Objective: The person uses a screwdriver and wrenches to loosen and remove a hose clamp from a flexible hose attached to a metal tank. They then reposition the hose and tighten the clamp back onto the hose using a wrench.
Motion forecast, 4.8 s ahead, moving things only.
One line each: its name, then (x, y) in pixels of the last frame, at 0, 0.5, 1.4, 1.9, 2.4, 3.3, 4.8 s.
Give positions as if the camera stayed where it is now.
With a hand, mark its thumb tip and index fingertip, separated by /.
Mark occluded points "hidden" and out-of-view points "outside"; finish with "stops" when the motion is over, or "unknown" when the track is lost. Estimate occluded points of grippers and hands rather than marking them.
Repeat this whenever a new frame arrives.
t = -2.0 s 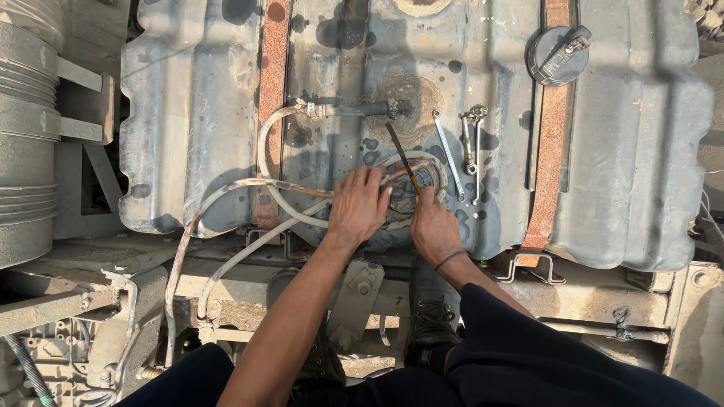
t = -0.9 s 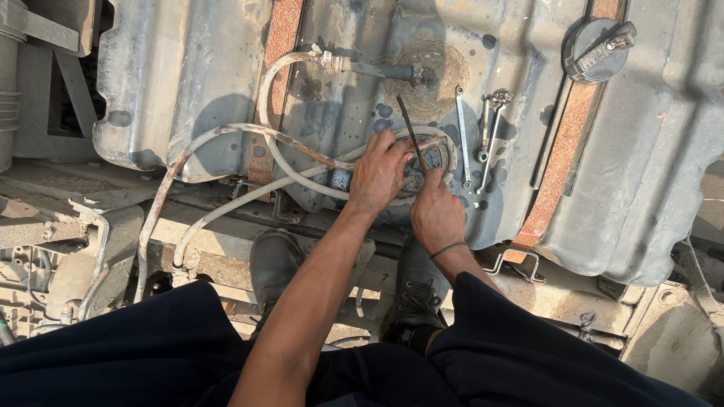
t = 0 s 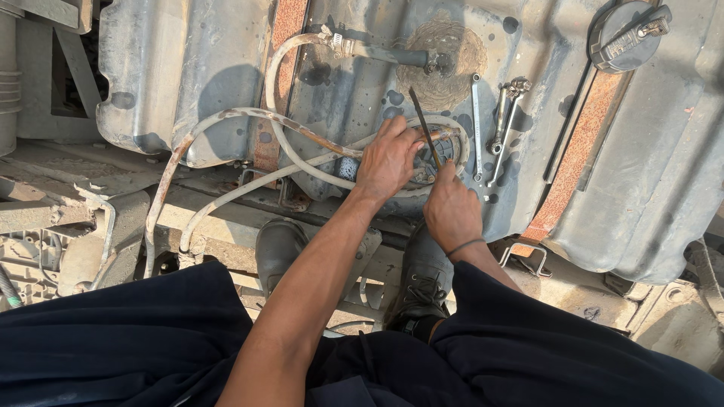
yellow-handled saw blade: (429, 139) (429, 139) (428, 146) (418, 123) (427, 155) (423, 135) (425, 123)
rust-stained hose: (207, 123) (211, 121) (201, 130) (201, 125) (201, 126) (205, 123) (219, 110)
right hand: (437, 185)/(447, 169) (433, 182)/(441, 174) (431, 177)/(438, 167) (426, 178)/(437, 165) (430, 183)/(437, 177) (423, 181)/(432, 170) (422, 172)/(433, 155)

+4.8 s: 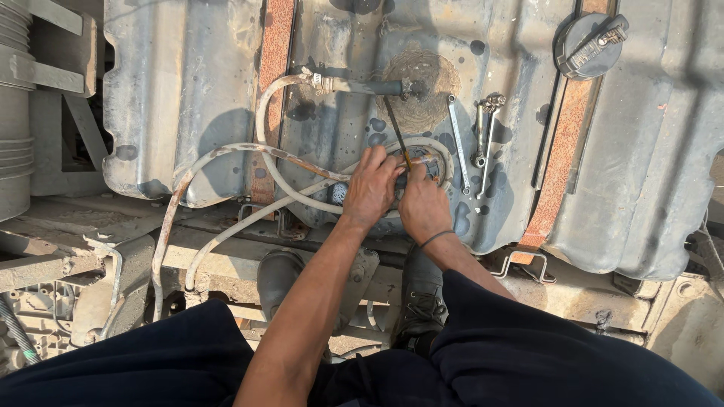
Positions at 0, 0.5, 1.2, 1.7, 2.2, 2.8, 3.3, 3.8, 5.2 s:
yellow-handled saw blade: (403, 146) (405, 150) (404, 157) (408, 160) (401, 148) (418, 158) (525, 143) (529, 157) (529, 157)
rust-stained hose: (209, 156) (202, 163) (192, 170) (206, 164) (200, 159) (203, 163) (220, 162) (210, 164) (191, 165)
left hand: (399, 169)/(398, 162) (399, 170)/(398, 159) (398, 169)/(398, 158) (403, 170)/(399, 161) (399, 169)/(397, 158) (397, 170)/(396, 157) (388, 166)/(388, 151) (382, 164)/(378, 150) (296, 62)/(293, 46)
right hand: (409, 190)/(417, 173) (413, 189)/(420, 191) (412, 201)/(420, 191) (411, 204)/(419, 192) (411, 203)/(418, 195) (422, 200)/(428, 202) (519, 173)/(536, 174) (435, 160)/(445, 141) (402, 161)/(404, 147)

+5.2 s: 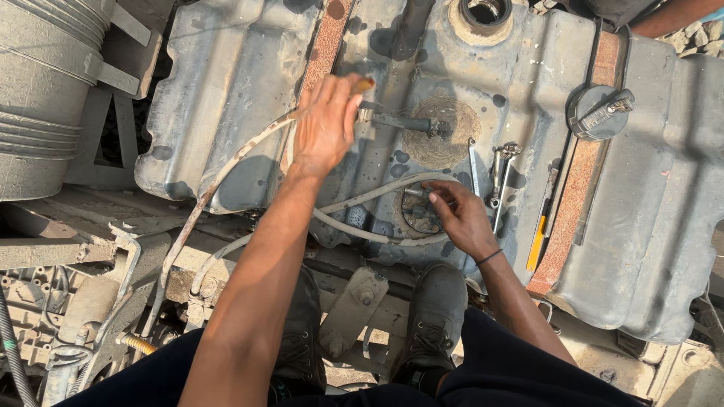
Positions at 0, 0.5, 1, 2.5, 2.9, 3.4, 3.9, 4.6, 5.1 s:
long silver ring wrench: (474, 172) (492, 184) (486, 174) (326, 159) (345, 154) (349, 120) (352, 101) (284, 62) (254, 70)
rust-stained hose: (226, 170) (256, 163) stops
long pale grey flexible hose: (447, 179) (474, 217) (470, 212) (436, 241) (455, 226) (469, 193) (466, 185) (457, 175) (470, 204)
left hand: (354, 94)/(354, 81) (344, 107)/(351, 124) (325, 111)/(334, 113) (340, 111)/(341, 112) (333, 113)/(335, 113) (336, 110)/(337, 110) (336, 110)/(338, 112) (328, 107)/(333, 110) (338, 113)/(334, 111)
right hand: (429, 197)/(431, 186) (489, 218)/(497, 213) (482, 193)/(489, 193) (349, 141)/(347, 152) (361, 141)/(361, 153) (372, 118)/(386, 127) (373, 99)/(390, 99) (310, 99)/(311, 76) (269, 75)/(276, 71)

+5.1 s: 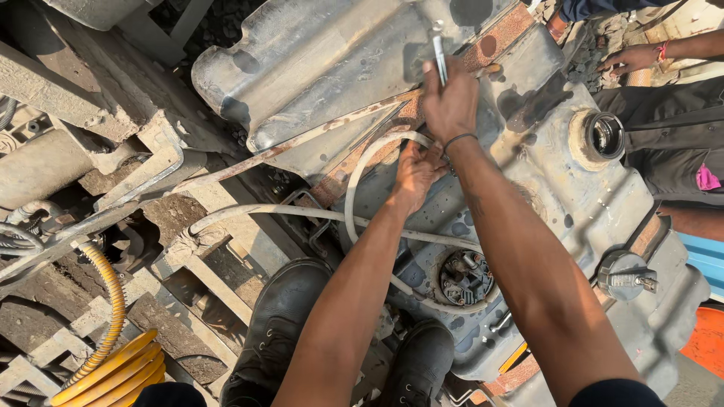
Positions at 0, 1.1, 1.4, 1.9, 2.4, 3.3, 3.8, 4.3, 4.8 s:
long silver ring wrench: (441, 66) (494, 47) (437, 183) (512, 143) (455, 187) (508, 174) (495, 179) (496, 183) (589, 258)
long pale grey flexible hose: (481, 305) (485, 305) (484, 305) (506, 280) (486, 305) (505, 284) (478, 310) (472, 315) (497, 303)
left hand: (442, 148)/(437, 140) (452, 142)/(449, 142) (448, 139)/(452, 137) (450, 141)/(449, 143) (447, 142)/(447, 140) (452, 143)/(450, 145) (447, 138)/(445, 137) (448, 138)/(447, 139) (451, 137)/(455, 149)
right hand: (428, 69)/(433, 69) (457, 56)/(502, 35) (405, 201)/(425, 192) (566, 104)/(548, 116) (416, 225)/(436, 214) (571, 191)/(546, 187) (543, 201)/(523, 195) (550, 204)/(532, 196) (563, 243)/(565, 268)

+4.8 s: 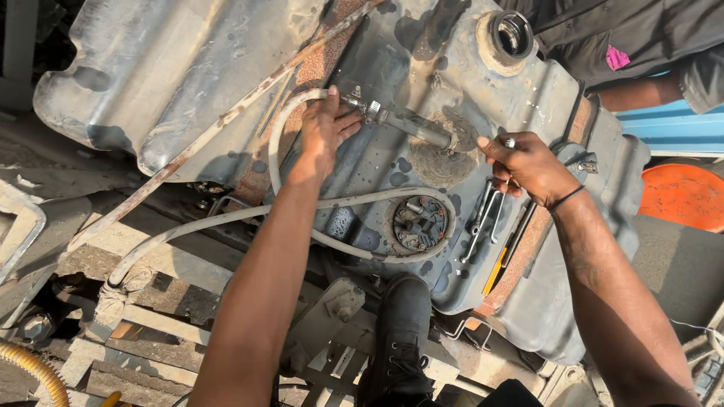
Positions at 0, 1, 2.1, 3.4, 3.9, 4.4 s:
long silver ring wrench: (506, 145) (473, 227) stops
long pale grey flexible hose: (451, 224) (456, 209) (455, 209) (390, 214) (377, 212) (357, 219)
small metal hose clamp: (358, 102) (358, 102) hidden (362, 119) (358, 125) hidden
left hand: (334, 87)/(348, 96) (338, 99)/(337, 91) (348, 107)/(351, 95) (346, 129)/(336, 130) (344, 136)/(332, 139) (355, 137)/(337, 136)
right hand: (481, 141)/(494, 163) (357, 126)/(381, 127) (365, 125)/(380, 123) (371, 137)/(382, 136) (371, 137)/(373, 128) (372, 135)/(380, 129)

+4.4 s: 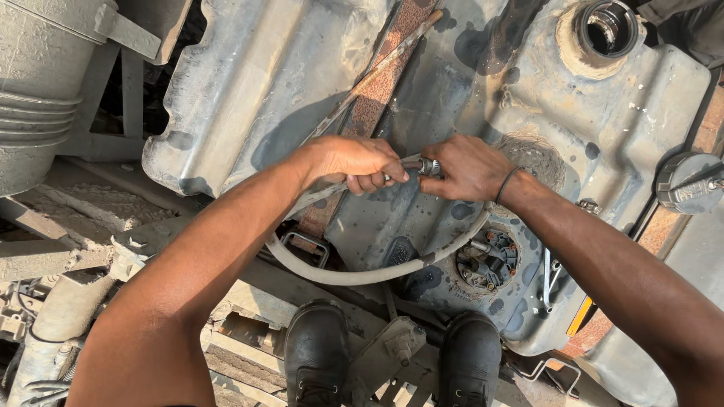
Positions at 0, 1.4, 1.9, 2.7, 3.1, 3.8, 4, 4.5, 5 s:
long pale grey flexible hose: (407, 268) (450, 147) (441, 145) (452, 150) (453, 153) (450, 142) (444, 143) stops
small metal hose clamp: hidden (418, 242) (430, 248) (447, 256) (450, 255) (448, 246) (446, 249) (448, 252) (451, 254)
left hand: (406, 181)/(387, 182) (410, 260)/(416, 231) (438, 260)/(444, 242) (446, 266)/(449, 250) (453, 268)/(461, 236) (441, 249)/(433, 242) (438, 254)/(426, 251) (444, 257)/(429, 256) (445, 257)/(431, 259)
right hand: (423, 181)/(434, 169) (567, 364)/(564, 326) (489, 294)/(491, 271) (460, 276)/(469, 255) (455, 271)/(458, 255) (482, 252)/(478, 252) stops

